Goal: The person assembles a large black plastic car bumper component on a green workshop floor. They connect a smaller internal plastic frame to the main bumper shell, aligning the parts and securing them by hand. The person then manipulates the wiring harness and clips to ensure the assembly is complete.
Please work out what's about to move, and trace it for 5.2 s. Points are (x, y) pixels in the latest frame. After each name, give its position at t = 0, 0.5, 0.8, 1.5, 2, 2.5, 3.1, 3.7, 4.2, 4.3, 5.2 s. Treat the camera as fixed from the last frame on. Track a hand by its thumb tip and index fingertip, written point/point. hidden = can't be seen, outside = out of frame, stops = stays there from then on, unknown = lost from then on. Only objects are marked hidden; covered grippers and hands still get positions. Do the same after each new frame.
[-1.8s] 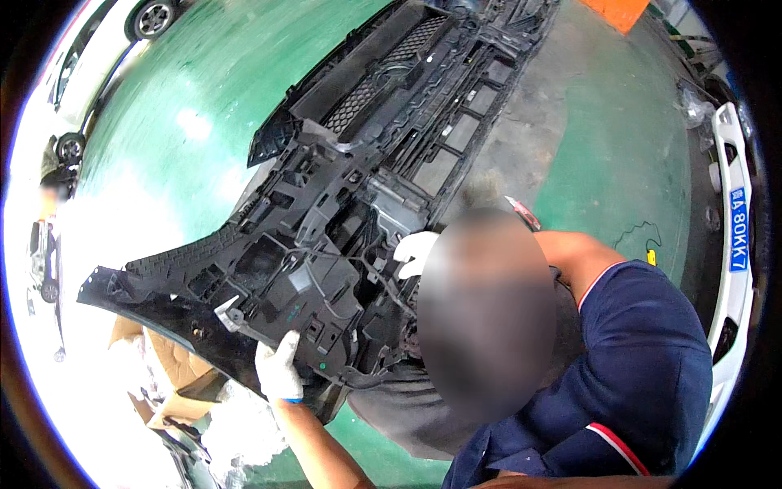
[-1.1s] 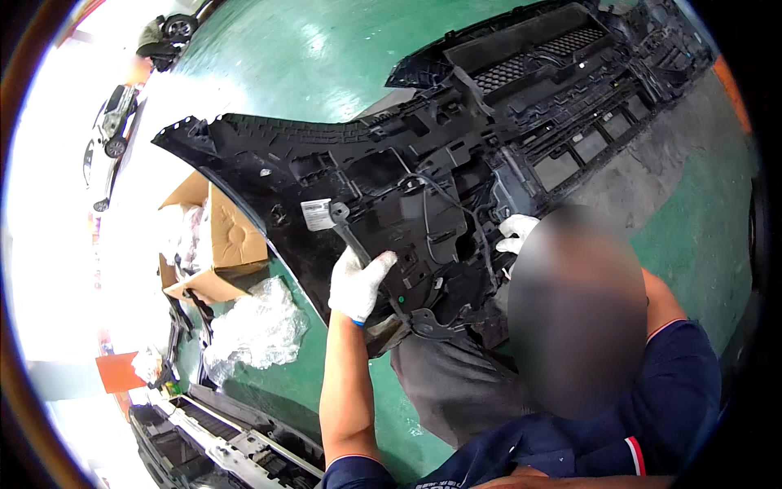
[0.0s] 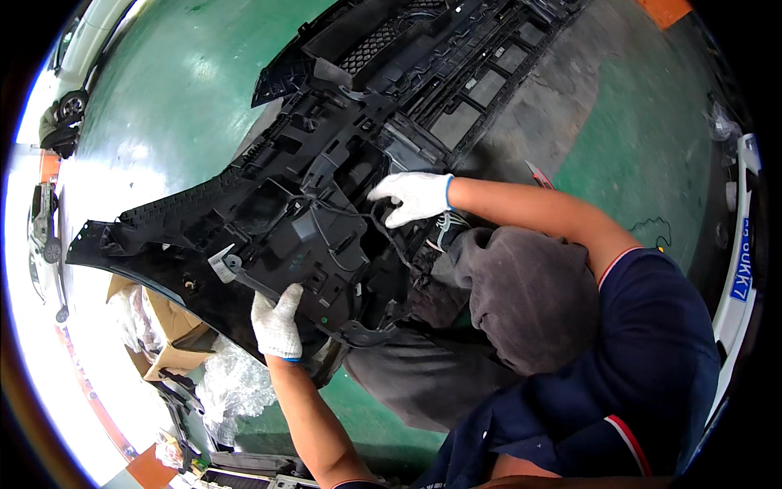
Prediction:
left hand: (295, 288)/(285, 271) (292, 287)/(282, 270) (293, 285)/(283, 267) (297, 283)/(286, 273) (298, 280)/(283, 268) (291, 280)/(277, 269) (289, 281)/(273, 270) (285, 278)/(266, 268) (281, 276)/(263, 268) (280, 277)/(263, 268) (267, 268)/(256, 258)
right hand: (392, 221)/(375, 194) (384, 196)/(368, 182) (335, 99)/(330, 83) (317, 74)/(311, 61) (304, 77)/(293, 66) (322, 82)/(306, 68) (367, 87)/(368, 71) (369, 93)/(372, 81) (368, 98)/(371, 88) (368, 99)/(370, 89) (493, 161)/(491, 149)

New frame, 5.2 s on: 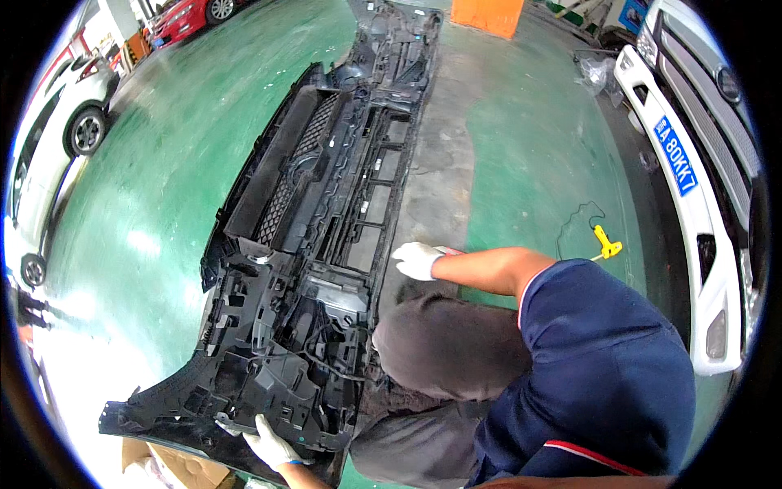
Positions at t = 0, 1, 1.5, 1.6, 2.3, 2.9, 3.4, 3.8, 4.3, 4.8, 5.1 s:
left hand: (258, 415)/(247, 411) (298, 449)/(286, 467) (329, 485)/outside (332, 472)/outside outside (267, 473)/(259, 488) (276, 433)/(268, 436) (282, 437)/(271, 437) (281, 435)/(257, 432) (276, 433)/(264, 432) (276, 432)/(265, 430)
right hand: (401, 265)/(397, 256) (428, 234)/(435, 224) (428, 233)/(436, 224) (429, 233)/(436, 224) (428, 238)/(436, 227) (422, 230)/(425, 224) (268, 257)/(271, 258) (265, 253)/(267, 253) (268, 255)/(274, 257) (290, 267)/(289, 263) (296, 268)/(299, 266)

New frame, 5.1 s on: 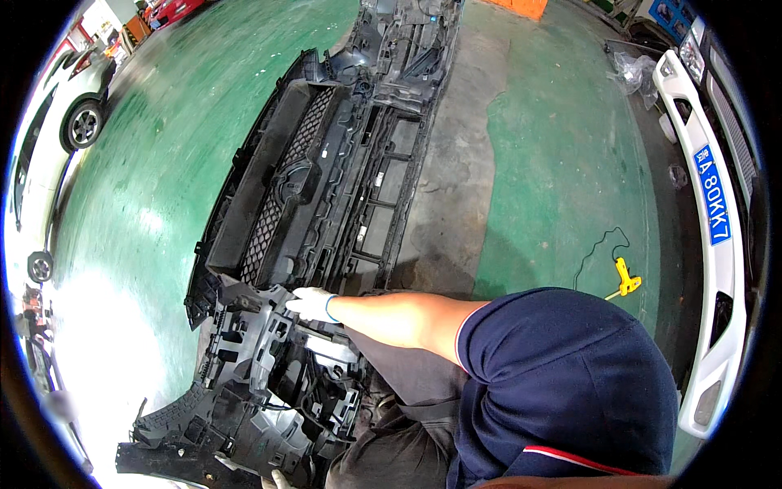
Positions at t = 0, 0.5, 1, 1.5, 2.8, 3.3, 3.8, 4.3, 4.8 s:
black plastic inner bumper frame: (260, 397) (260, 398) (261, 399) (260, 382) (281, 379) (278, 376) (288, 368) (285, 375) (277, 385)
black wiring harness: (307, 413) (307, 413) (307, 413) (307, 413) (307, 413) (324, 378) (323, 380) (322, 382) (330, 379)
left hand: (274, 470)/(264, 465) (275, 469)/(263, 462) (276, 468)/(264, 464) (277, 462)/(269, 460) (301, 439)/(291, 434) (298, 439)/(290, 434) (298, 440)/(291, 432) (296, 437)/(286, 431) (244, 420)/(232, 423)
right hand: (286, 306)/(291, 297) (286, 306)/(293, 304) (286, 305)/(297, 308) (293, 300)/(302, 307) (317, 273)/(316, 264) (273, 389)/(282, 389) (284, 322)/(287, 328) (264, 383)/(268, 382) (255, 385)/(260, 390)

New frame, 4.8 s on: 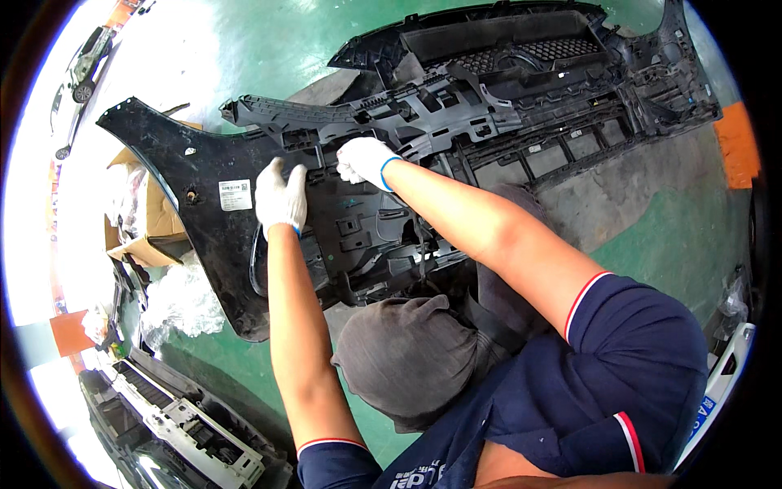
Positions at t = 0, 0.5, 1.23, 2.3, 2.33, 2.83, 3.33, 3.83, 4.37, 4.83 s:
black plastic inner bumper frame: (364, 171) (376, 167) (376, 176) (376, 179) (375, 180) (379, 178) (378, 176) (379, 176) (392, 180) (391, 183)
black wiring harness: (413, 213) (417, 218) (427, 226) (423, 212) (422, 210) (428, 206) (425, 205) (422, 205) (441, 202) (435, 205)
left hand: (303, 168)/(282, 161) (328, 174)/(320, 167) (335, 180)/(329, 175) (338, 183)/(332, 178) (338, 183)/(332, 178) (339, 182)/(333, 178) (340, 181)/(334, 176) (338, 182)/(334, 178) (351, 181)/(341, 162) (346, 175)/(338, 164)
right hand: (342, 153)/(341, 161) (339, 160)/(336, 157) (337, 164)/(333, 162) (337, 162)/(332, 156) (339, 160)/(333, 152) (346, 163)/(344, 168) (341, 169)/(339, 169) (343, 171)/(345, 168) (405, 162)/(399, 153) (445, 211)/(439, 200)

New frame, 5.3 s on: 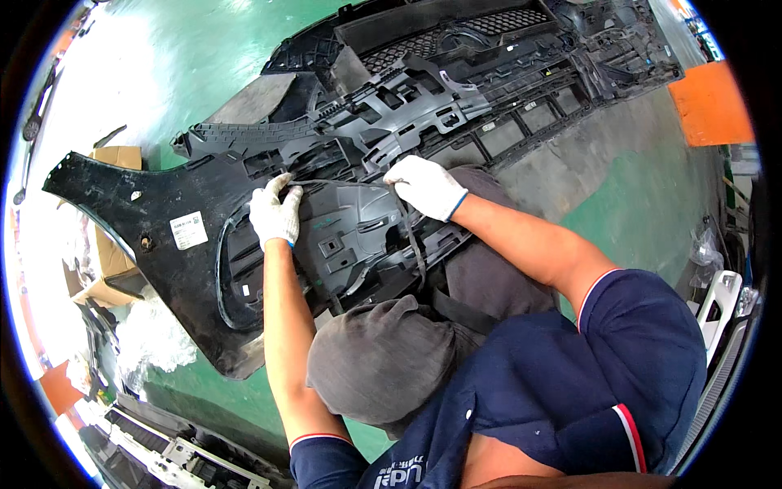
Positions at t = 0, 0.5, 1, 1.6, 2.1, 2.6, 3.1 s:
black plastic inner bumper frame: (342, 186) (337, 186) (339, 180) (347, 178) (358, 182) stops
black wiring harness: (391, 187) (389, 193) (386, 215) (380, 213) (404, 201) (399, 209) (394, 214)
left hand: (297, 189)/(286, 176) (290, 195)/(254, 182) (291, 210)/(267, 208) (301, 209)/(277, 209) stops
right hand: (397, 184)/(390, 180) (384, 186)/(372, 180) (294, 180)/(300, 177) (297, 197)/(300, 194) (410, 200)/(398, 197) (407, 214)/(402, 206) (405, 229)/(396, 216)

